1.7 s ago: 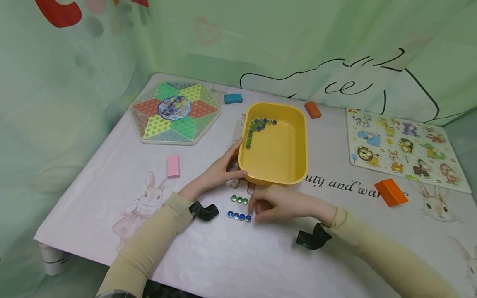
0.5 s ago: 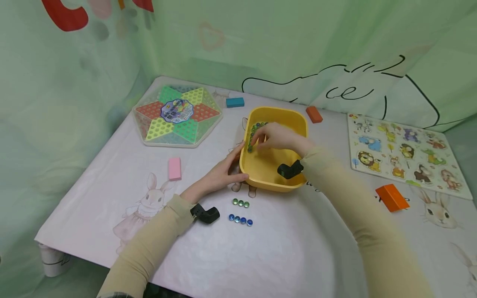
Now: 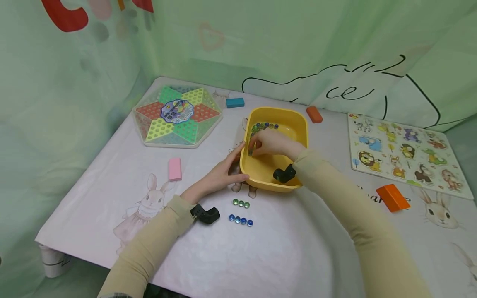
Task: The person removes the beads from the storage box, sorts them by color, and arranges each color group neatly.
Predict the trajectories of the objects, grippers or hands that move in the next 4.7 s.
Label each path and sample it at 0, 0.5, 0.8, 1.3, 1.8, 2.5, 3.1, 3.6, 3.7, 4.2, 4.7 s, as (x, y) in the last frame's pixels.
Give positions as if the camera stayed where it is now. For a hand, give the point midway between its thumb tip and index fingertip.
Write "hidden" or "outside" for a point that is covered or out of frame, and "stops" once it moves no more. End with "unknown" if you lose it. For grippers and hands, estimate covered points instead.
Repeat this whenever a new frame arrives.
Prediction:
pale blue glass bead: (250, 151) (252, 154) (252, 147) (254, 167) (256, 205) (256, 223) stops
right hand: (262, 152) (262, 151) (264, 148) (267, 168) (268, 207) (268, 226) (268, 225) (276, 195) (275, 179) (266, 145) (262, 147)

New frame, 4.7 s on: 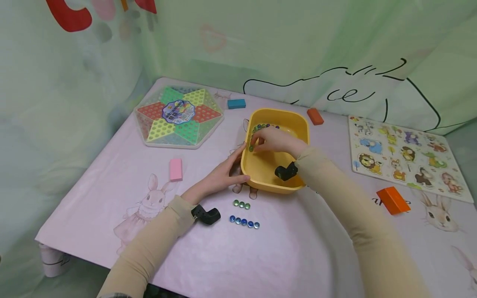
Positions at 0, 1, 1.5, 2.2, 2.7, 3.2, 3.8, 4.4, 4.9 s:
frosted green glass bead: (251, 148) (255, 154) (257, 172) (260, 211) (255, 207) stops
right hand: (263, 148) (267, 155) (270, 173) (272, 214) (265, 209) (264, 208) (275, 204) (268, 140) (266, 145)

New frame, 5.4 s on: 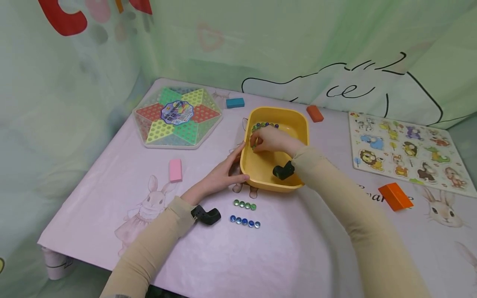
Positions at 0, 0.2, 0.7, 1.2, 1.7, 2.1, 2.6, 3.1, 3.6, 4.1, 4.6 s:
green glass bead: (253, 146) (254, 146) (256, 152) (261, 188) (262, 212) (260, 207) (259, 207) (262, 216) (262, 212) (258, 208) (259, 207)
right hand: (263, 147) (265, 149) (267, 154) (272, 191) (271, 214) (269, 210) (268, 210) (279, 217) (271, 214) (268, 210) (273, 177)

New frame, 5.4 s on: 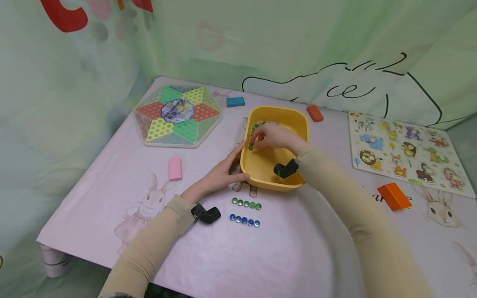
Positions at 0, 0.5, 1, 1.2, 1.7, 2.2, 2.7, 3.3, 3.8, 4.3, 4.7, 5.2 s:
green glass bead: (250, 147) (252, 150) (262, 158) (266, 167) (272, 201) (269, 208) (265, 207) stops
right hand: (263, 145) (262, 149) (273, 159) (277, 168) (284, 203) (278, 210) (276, 208) (289, 207) (271, 148) (264, 142) (263, 146) (268, 150)

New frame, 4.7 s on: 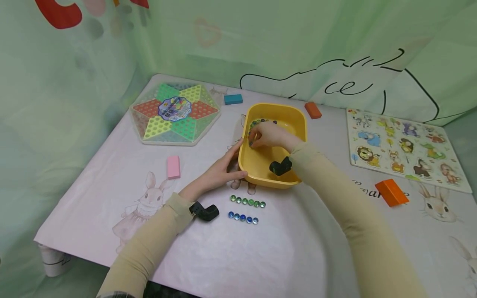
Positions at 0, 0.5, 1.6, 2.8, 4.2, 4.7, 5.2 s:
blue glass bead: (250, 143) (254, 148) (269, 218) (262, 221) stops
right hand: (261, 144) (266, 147) (281, 219) (274, 221) (266, 137) (260, 141) (264, 146)

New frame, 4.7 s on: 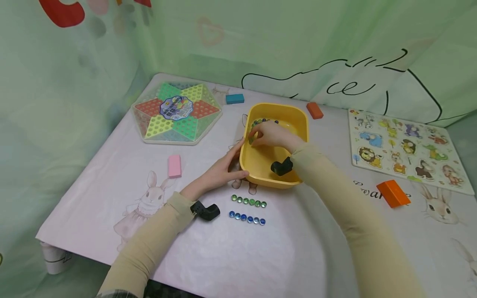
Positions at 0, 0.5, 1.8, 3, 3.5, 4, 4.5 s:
green glass bead: (251, 142) (255, 148) (275, 205) (270, 204) stops
right hand: (261, 141) (265, 146) (286, 206) (281, 208) (287, 215) (279, 176) (266, 141)

